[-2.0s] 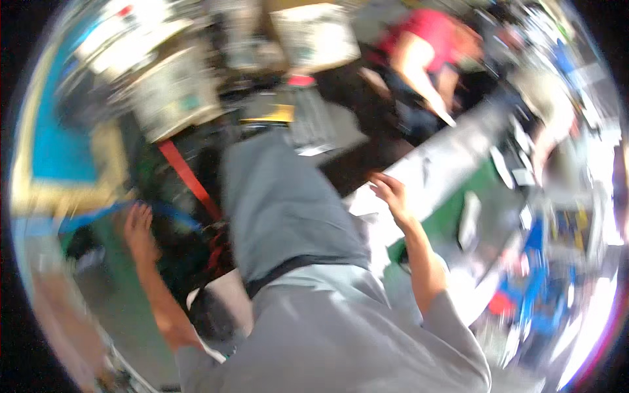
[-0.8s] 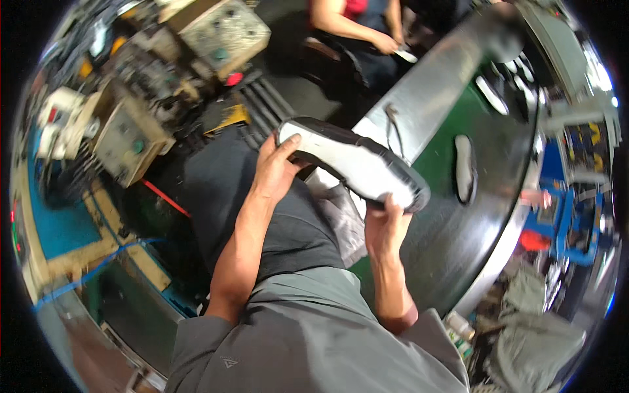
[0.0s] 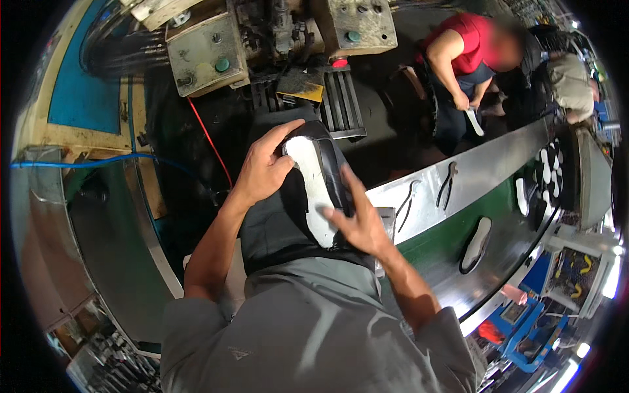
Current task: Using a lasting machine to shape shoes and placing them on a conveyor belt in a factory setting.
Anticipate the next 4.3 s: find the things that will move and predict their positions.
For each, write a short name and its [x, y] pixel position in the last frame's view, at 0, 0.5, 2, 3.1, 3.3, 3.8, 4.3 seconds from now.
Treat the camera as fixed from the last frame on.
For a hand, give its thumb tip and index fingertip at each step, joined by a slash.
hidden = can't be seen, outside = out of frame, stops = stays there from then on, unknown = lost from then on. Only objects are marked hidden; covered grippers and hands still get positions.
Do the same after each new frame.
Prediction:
black shoe with white insole: [317, 185] [329, 190] [327, 171] [372, 113] [373, 53] outside outside
black shoe with white insole: hidden [283, 1] [283, 1] [283, 1] outside [193, 82] [207, 118]
left hand: [290, 157]/[303, 124] [307, 131]/[309, 122] [308, 120]/[308, 117] outside/[253, 1] outside [155, 100]/[198, 71] [172, 126]/[205, 102]
right hand: [324, 207]/[345, 167] [331, 137]/[334, 124] [318, 226]/[317, 184] [358, 180]/[362, 144] [361, 117]/[364, 74] [278, 10]/outside [261, 24]/outside

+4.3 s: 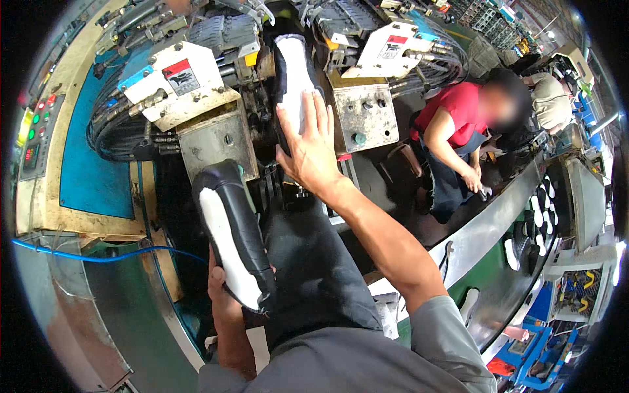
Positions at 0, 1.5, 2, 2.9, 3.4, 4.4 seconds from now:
black shoe with white insole: [234, 238] [267, 210] [280, 226] [231, 273] hidden hidden
black shoe with white insole: [469, 303] [469, 303] [469, 303] [469, 303] [469, 303] [455, 315]
left hand: [216, 270]/[234, 232] [264, 242]/[240, 206] [279, 270]/[258, 230] [224, 294]/[212, 275] [149, 252]/[141, 244] [394, 294]/[397, 268]
right hand: [280, 149]/[281, 105] [307, 255]/[305, 239] [319, 267]/[316, 240] [266, 311]/[262, 282] [349, 279]/[348, 267] [442, 312]/[441, 305]

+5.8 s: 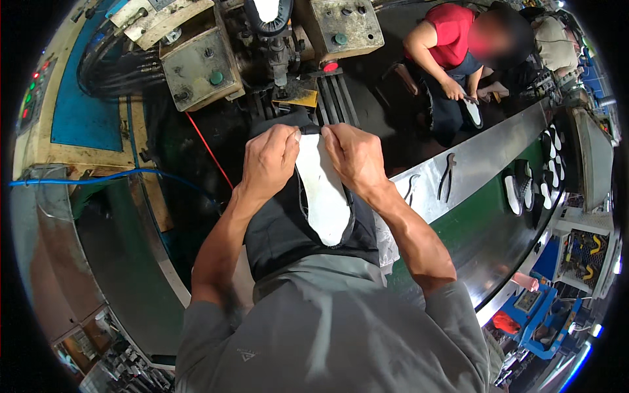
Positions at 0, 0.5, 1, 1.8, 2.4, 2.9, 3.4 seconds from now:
black shoe with white insole: [322, 189] [318, 177] [327, 157] [327, 155] [312, 162] [318, 186] [330, 160]
left hand: [299, 137]/[295, 133] [296, 142]/[298, 135] [294, 136]/[297, 126] [301, 144]/[306, 123] [291, 233]/[275, 127] [309, 232]/[315, 173] [307, 159]/[302, 123]
right hand: [323, 134]/[328, 133] [322, 138]/[320, 128] [315, 161]/[323, 130] [314, 163]/[325, 133] [318, 203]/[337, 150] [318, 208]/[332, 166] [324, 216]/[340, 164]

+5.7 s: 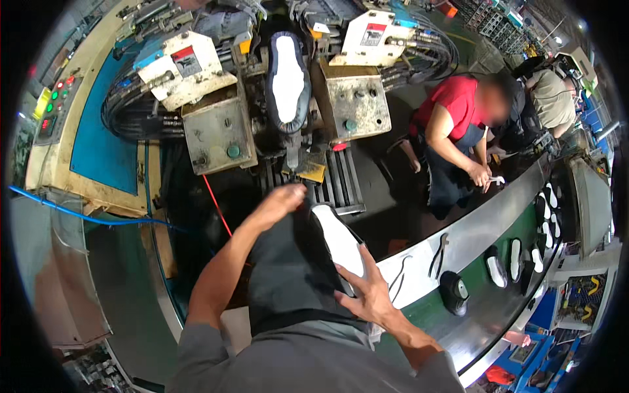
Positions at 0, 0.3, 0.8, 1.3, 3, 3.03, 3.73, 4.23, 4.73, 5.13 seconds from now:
black shoe with white insole: [288, 81] [288, 87] [212, 189] [220, 239] [275, 202] [276, 205] [123, 257] hidden hidden hidden
black shoe with white insole: [339, 246] [360, 170] [292, 60] [288, 67] hidden hidden [267, 29] stops
black shoe with white insole: [453, 293] [453, 293] [453, 293] [453, 293] [453, 293] [453, 293] [453, 293] [453, 293] [446, 289] [435, 297]
left hand: [300, 190]/[305, 194] [272, 66]/[280, 65] [173, 201]/[215, 178] [192, 251]/[223, 238] [262, 222]/[255, 185] [264, 227]/[255, 189] [143, 264]/[126, 257] [245, 217]/[250, 207] [285, 236]/[289, 227] [357, 253]/[364, 236]
right hand: [339, 295]/[336, 269] [349, 236]/[354, 200] [279, 110]/[281, 77] [265, 125]/[273, 87] [299, 205]/[287, 202] [299, 210]/[289, 205] [336, 264]/[332, 257] [427, 291]/[429, 288] [439, 300]/[454, 295] [440, 299]/[430, 294]

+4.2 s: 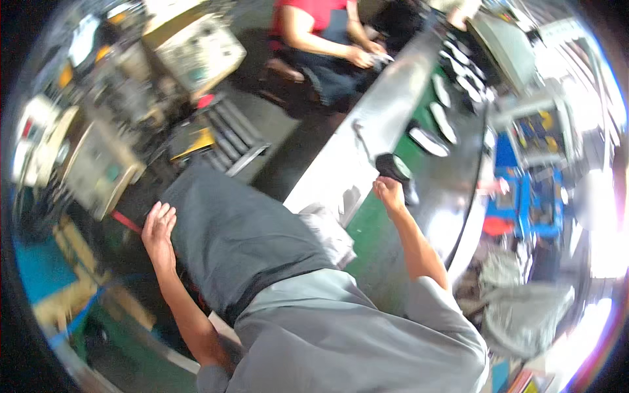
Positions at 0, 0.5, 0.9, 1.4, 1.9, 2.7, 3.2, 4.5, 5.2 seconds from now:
black shoe with white insole: [395, 172] [394, 174] [384, 187] [250, 219] [231, 237] [235, 232] [237, 226] [242, 216] [211, 234]
left hand: [157, 219]/[158, 206] [200, 211]/[200, 201] [269, 184]/[268, 164] [236, 179]/[224, 157] [206, 206]/[201, 177] [206, 189]/[201, 176] [204, 180]/[203, 173] [214, 174]/[212, 167] [244, 269]/[196, 199]
right hand: [376, 185]/[376, 181] [395, 187]/[407, 175] [393, 186]/[381, 186] [270, 193]/[255, 191] [240, 186]/[239, 175] [219, 180]/[221, 168] [219, 175]/[219, 166] [236, 187]/[237, 174] [251, 234]/[242, 185]

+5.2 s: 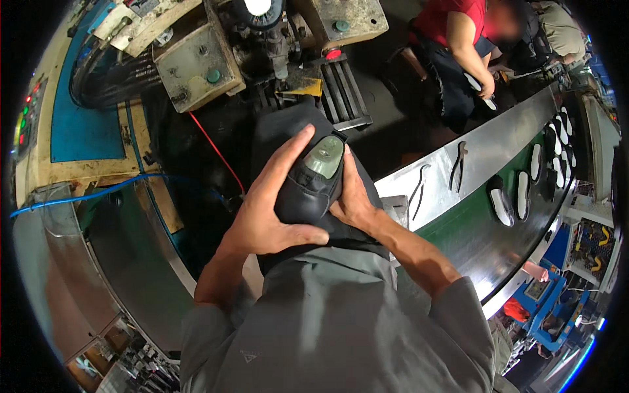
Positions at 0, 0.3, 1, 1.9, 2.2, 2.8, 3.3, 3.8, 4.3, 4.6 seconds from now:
black shoe with white insole: [258, 8] [258, 8] [258, 8] [258, 8] outside [177, 109] [213, 106] [233, 84] [226, 83] [261, 111]
black shoe with white insole: [313, 179] [312, 188] [321, 145] [372, 85] [335, 7] outside outside hidden hidden hidden
left hand: [321, 228]/[308, 136] [315, 218]/[315, 156] [300, 108]/[297, 99] outside outside [147, 147]/[188, 114] [185, 135]/[201, 107] [208, 104]/[215, 85] [213, 106]/[211, 80] [258, 133]/[236, 102]
right hand: [325, 196]/[343, 145] [322, 199]/[338, 152] [331, 205]/[315, 169] [368, 152]/[365, 114] [337, 70]/[328, 24] [251, 20]/outside [239, 15]/outside outside [248, 49]/[248, 41] [282, 124]/[284, 109]

